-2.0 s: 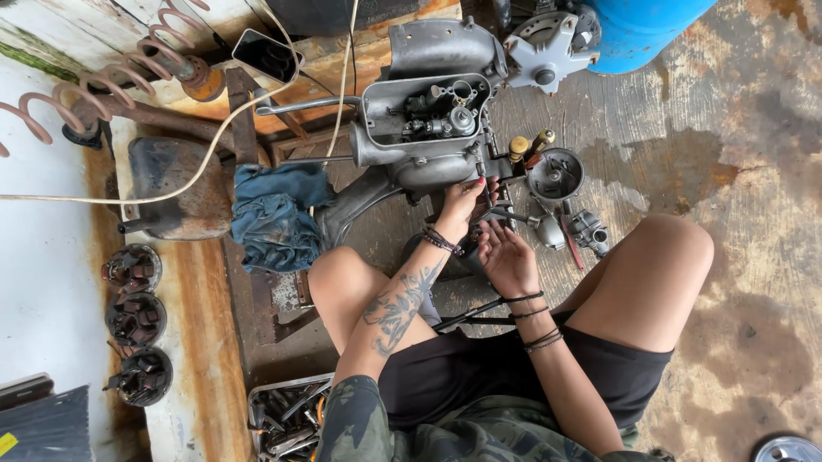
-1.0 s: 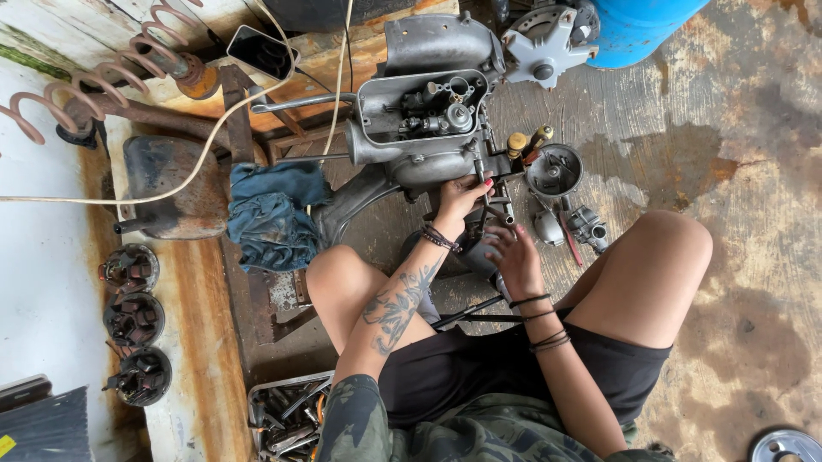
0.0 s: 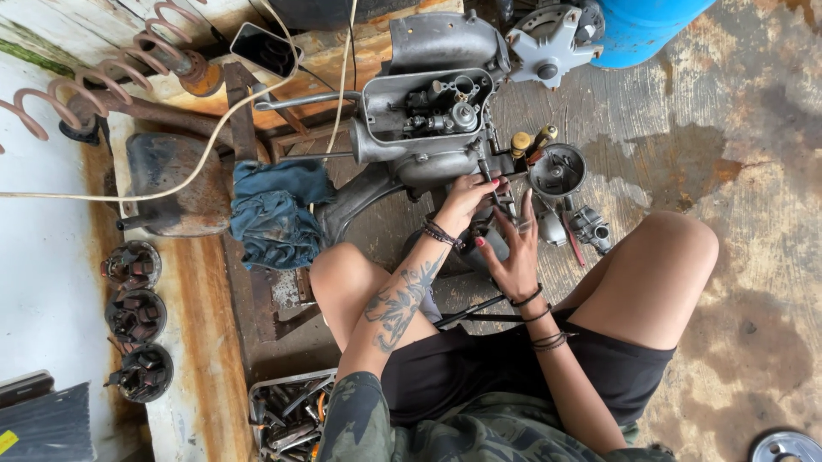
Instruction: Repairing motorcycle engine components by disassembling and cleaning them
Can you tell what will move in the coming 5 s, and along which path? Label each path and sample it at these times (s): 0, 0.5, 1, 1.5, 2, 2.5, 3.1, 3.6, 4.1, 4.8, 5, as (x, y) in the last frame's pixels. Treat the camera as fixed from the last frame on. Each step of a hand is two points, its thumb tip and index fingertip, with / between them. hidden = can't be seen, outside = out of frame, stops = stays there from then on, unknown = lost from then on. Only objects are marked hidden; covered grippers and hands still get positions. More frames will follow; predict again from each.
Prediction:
Y-shaped socket wrench: (496, 204) (497, 205) (497, 204) (499, 205) (504, 200) (488, 223) (503, 207) (497, 206) stops
left hand: (501, 179)/(500, 172) (498, 175)/(501, 169) (499, 176)/(502, 170) (507, 176)/(505, 169) (511, 167)/(510, 167) (498, 164)/(505, 169) (513, 189)/(513, 187) (504, 183)/(505, 178) (505, 182)/(507, 177) (502, 181)/(498, 179) (497, 180)/(492, 177)
right hand: (477, 236)/(492, 206) (532, 223)/(489, 218) (538, 219)/(513, 216) (517, 245)/(510, 229) (492, 242)/(505, 202) (511, 238)/(490, 233) (516, 215)/(508, 221) (510, 207)/(506, 213) (509, 206)/(505, 208) (500, 208)/(503, 201) (486, 237)/(493, 202)

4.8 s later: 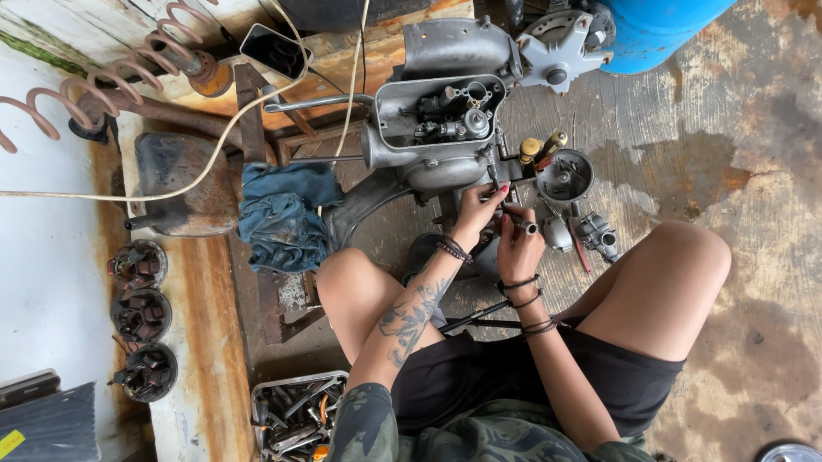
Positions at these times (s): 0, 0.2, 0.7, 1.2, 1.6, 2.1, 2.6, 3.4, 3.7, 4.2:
left hand: (508, 187)/(504, 184) (503, 186)/(499, 182) (509, 182)/(504, 180) (502, 182)/(505, 177) (511, 173)/(512, 178) stops
right hand: (507, 214)/(510, 208) (492, 244)/(500, 208) (496, 244)/(483, 242) (485, 242)/(472, 235) (520, 234)/(512, 228) (494, 252)/(478, 249) (513, 247)/(506, 243) (523, 249)/(514, 245) (484, 266)/(475, 265) (520, 254)/(507, 254)

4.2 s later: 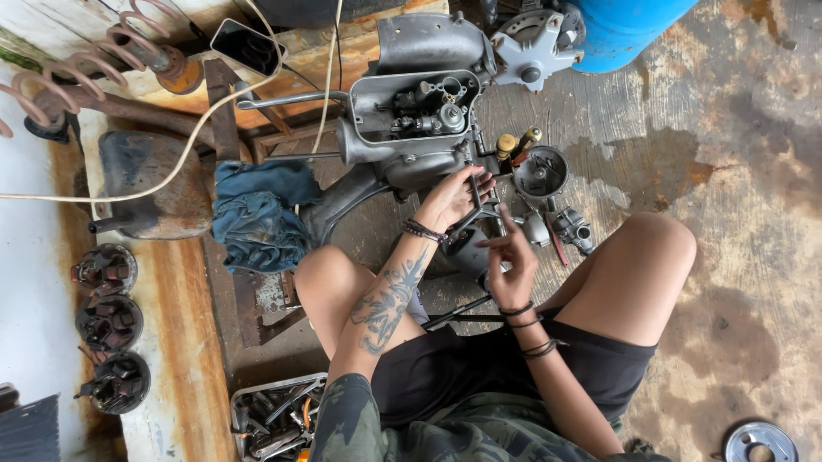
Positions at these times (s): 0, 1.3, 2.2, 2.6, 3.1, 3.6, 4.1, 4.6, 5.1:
Y-shaped socket wrench: (479, 210) (486, 210) (498, 206) (487, 211) (489, 211) (482, 217) (486, 211) (500, 220) (493, 218)
left hand: (484, 168)/(485, 171) (489, 169)/(490, 172) (486, 161)/(490, 170) (482, 161)/(485, 170) (482, 159)/(486, 168) (485, 164)/(486, 172) (480, 164)/(486, 170) (490, 178)/(506, 186) (488, 182)/(488, 183)
right hand: (500, 248)/(487, 249) (503, 250)/(486, 223) (515, 232)/(530, 208) (479, 247)/(467, 225) (498, 231)/(518, 203) (447, 259)/(455, 228) (461, 243)/(459, 229) (470, 248)/(475, 245) (465, 246)/(469, 235)

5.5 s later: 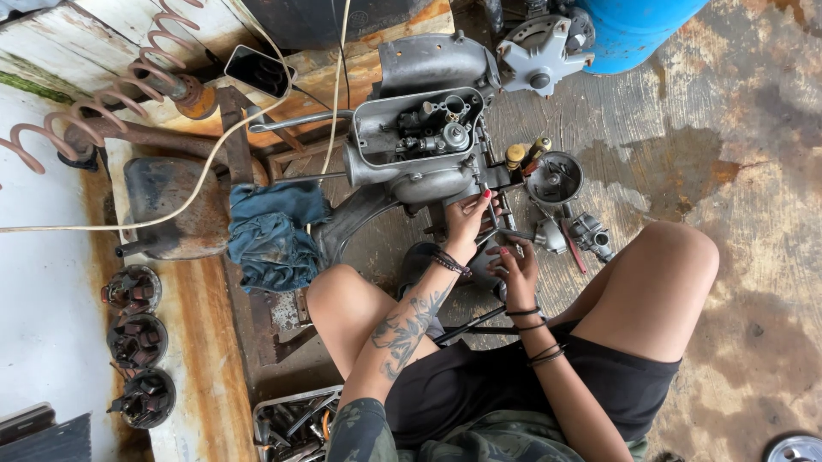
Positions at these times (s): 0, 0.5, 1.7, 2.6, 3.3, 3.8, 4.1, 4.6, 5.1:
right hand: (505, 250)/(509, 239) (508, 238)/(500, 231) (510, 235)/(499, 232) (513, 233)/(501, 227) (518, 234)/(506, 229) (515, 232)/(502, 226) (515, 233)/(503, 226) (506, 241)/(508, 225) (518, 235)/(506, 229)

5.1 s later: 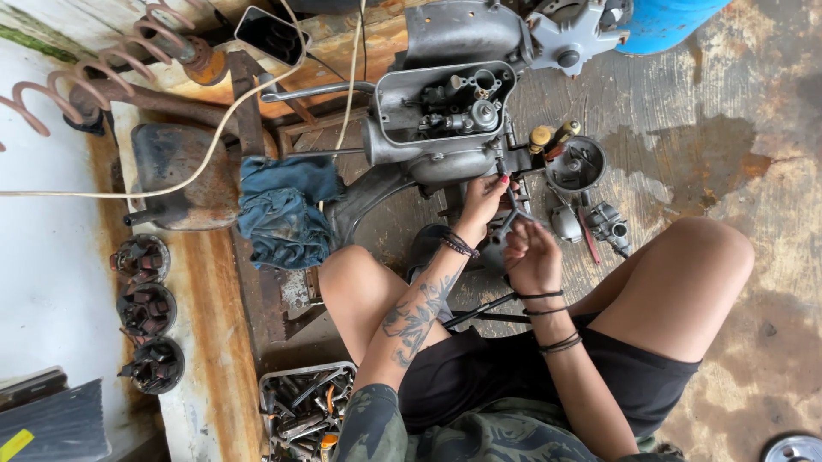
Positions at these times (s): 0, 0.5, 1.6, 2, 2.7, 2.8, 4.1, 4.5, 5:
Y-shaped socket wrench: (516, 212) (528, 205) (517, 207) (512, 211) (505, 211) (505, 213) (490, 215) (484, 214) (472, 216)
left hand: (512, 175)/(520, 182) (524, 172)/(526, 179) (519, 175)/(520, 171) (511, 176)/(514, 167) (509, 177)/(515, 166) (509, 178)/(515, 165) (495, 182)/(499, 172) (491, 189)/(493, 177) (474, 192)/(478, 182)
right hand: (536, 223)/(524, 216) (496, 246)/(503, 203) (500, 247)/(501, 216) (524, 236)/(515, 230) (494, 252)/(490, 236) (506, 247)/(502, 241) (496, 168)/(495, 154) stops

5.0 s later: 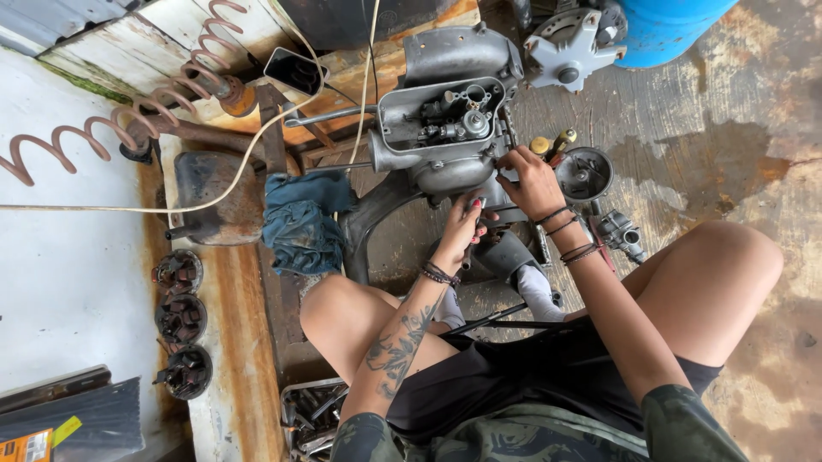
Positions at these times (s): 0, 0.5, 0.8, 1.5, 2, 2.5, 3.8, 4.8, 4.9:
Y-shaped socket wrench: (478, 225) (476, 219) (475, 221) (493, 218) (490, 224) (487, 194) (440, 236) stops
small metal nut: hidden hidden (493, 176) (619, 151) hidden hidden hidden hidden hidden
left hand: (479, 201)/(483, 192) (478, 198)/(483, 188) (477, 198)/(484, 187) (497, 212)/(516, 201) (498, 203)/(518, 197) (495, 179)/(510, 181) (427, 206)/(438, 204) (422, 229)/(426, 242) (420, 237)/(424, 250)
right hand: (499, 179)/(501, 166) (494, 185)/(494, 171) (493, 192)/(492, 177) (621, 153)/(623, 154) (587, 187)/(585, 186) (576, 201)/(576, 193) (538, 207)/(533, 202) (444, 232)/(443, 229) (445, 230)/(440, 230)

